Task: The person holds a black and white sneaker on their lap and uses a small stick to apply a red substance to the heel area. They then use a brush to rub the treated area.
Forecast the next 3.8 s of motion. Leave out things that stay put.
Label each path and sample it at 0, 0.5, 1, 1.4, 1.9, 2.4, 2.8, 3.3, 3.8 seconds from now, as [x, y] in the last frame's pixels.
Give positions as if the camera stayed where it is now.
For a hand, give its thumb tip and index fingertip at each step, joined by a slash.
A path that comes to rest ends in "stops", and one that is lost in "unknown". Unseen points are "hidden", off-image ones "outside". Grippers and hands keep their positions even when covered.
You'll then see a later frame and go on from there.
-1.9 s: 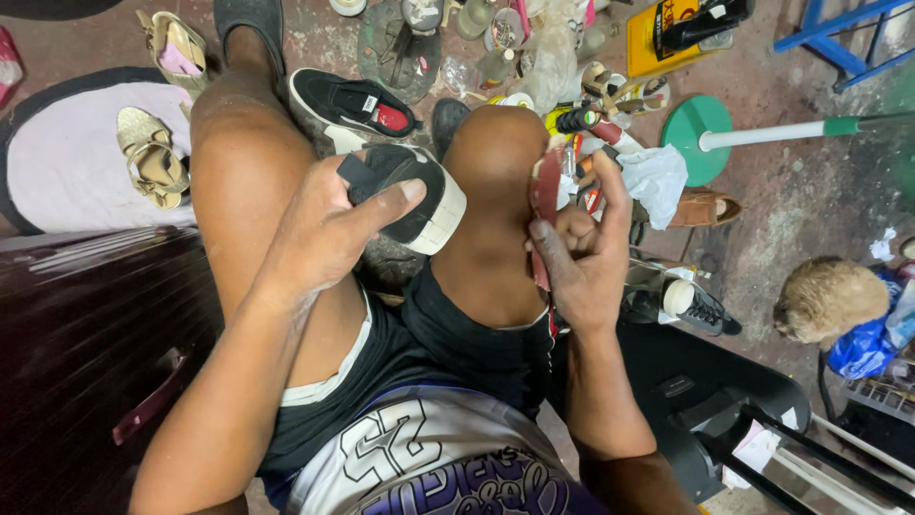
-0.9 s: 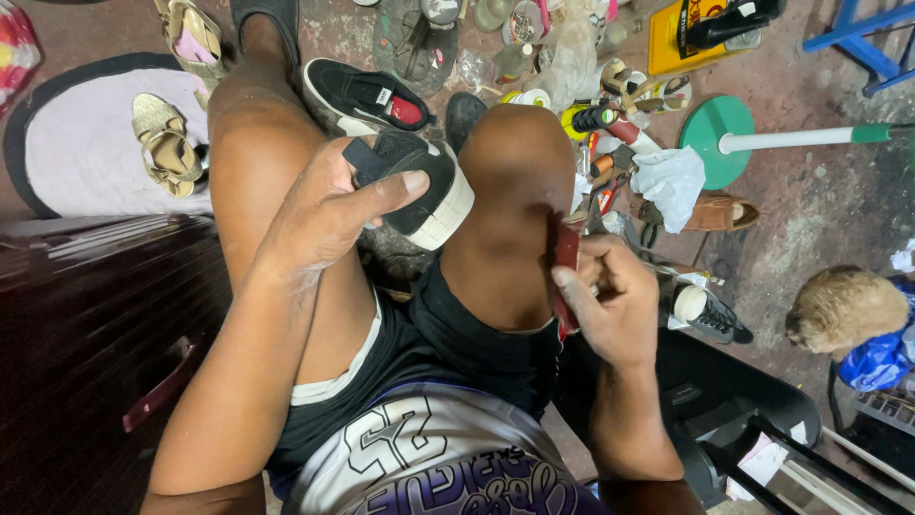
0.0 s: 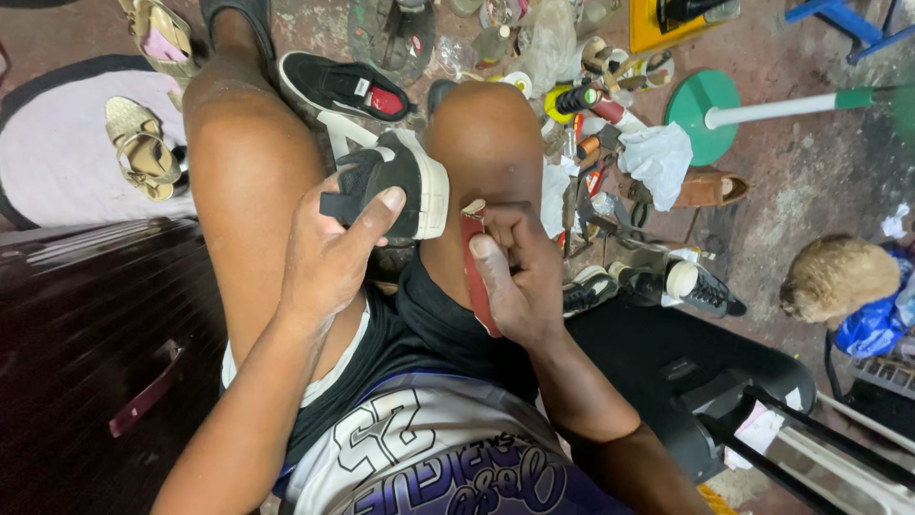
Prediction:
folded red sandpaper strip: [476, 269] [470, 264] [470, 269] [467, 244] [487, 229] [463, 230] [471, 251] [471, 249] [470, 243]
left hand: [395, 197]/[402, 189] [414, 214]/[420, 210] [424, 216]/[425, 217] [428, 217]/[424, 222] [424, 216]/[422, 226] [432, 218]/[425, 220] [430, 212]/[426, 217] [427, 217]/[423, 227] [423, 215]/[417, 230]
right hand: [477, 244]/[480, 224] [470, 226]/[470, 210] [466, 220]/[473, 198] [471, 211]/[480, 188] [488, 183]/[497, 166] [465, 203]/[473, 189] stops

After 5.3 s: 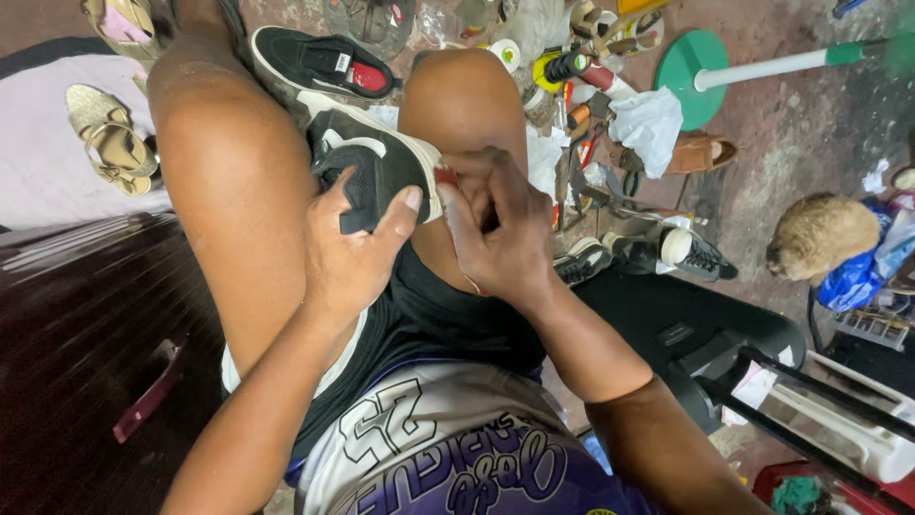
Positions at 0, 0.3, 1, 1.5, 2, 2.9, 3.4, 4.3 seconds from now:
folded red sandpaper strip: [450, 215] [446, 215] [464, 210] [452, 211] [462, 240] [444, 234] [438, 205] [437, 206]
left hand: [417, 202]/[406, 199] [413, 202]/[405, 199] [407, 191]/[404, 195] [406, 198]/[405, 199] [408, 196]/[399, 196] [399, 175]/[401, 177] [389, 184]/[397, 178] [399, 180]/[402, 180]
right hand: [447, 201]/[466, 174] [444, 207]/[461, 182] [462, 165]/[480, 140] [448, 185]/[460, 162] [447, 192]/[455, 170] [440, 208]/[448, 183] [442, 200]/[458, 177] [439, 207]/[455, 184]

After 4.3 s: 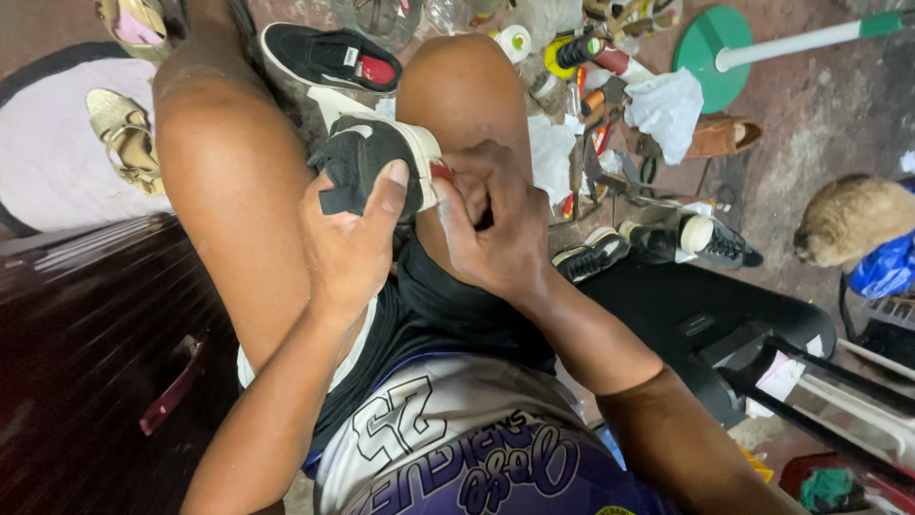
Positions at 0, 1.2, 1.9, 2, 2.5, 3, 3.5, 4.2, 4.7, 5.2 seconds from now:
folded red sandpaper strip: [442, 197] [451, 222] [449, 197] [467, 203] [451, 209] [453, 215] [456, 228] [447, 218] [446, 227] [450, 218]
left hand: [402, 172]/[405, 171] [392, 174]/[393, 171] [405, 188]/[405, 187] [404, 190]/[404, 183] [410, 196]/[407, 196] [409, 198]/[399, 203] [409, 191]/[399, 194] [416, 199]/[404, 199] [411, 192]/[399, 190] [406, 195]/[404, 193]
right hand: [444, 198]/[459, 175] [450, 185]/[462, 161] [446, 162]/[463, 144] [457, 154]/[468, 133] [446, 182]/[460, 165] [445, 182]/[459, 162] [447, 186]/[460, 167] [442, 186]/[456, 169] [435, 193]/[449, 171] [451, 185]/[460, 168]

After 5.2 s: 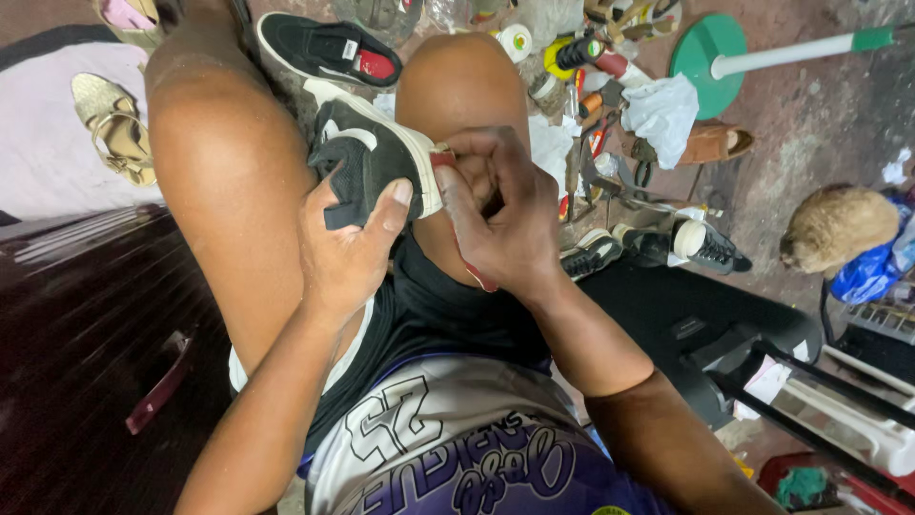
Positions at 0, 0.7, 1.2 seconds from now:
left hand: [406, 190]/[403, 188] [406, 182]/[400, 180] [392, 169]/[395, 171]
right hand: [452, 180]/[462, 163] [445, 185]/[458, 168] [438, 197]/[457, 171]

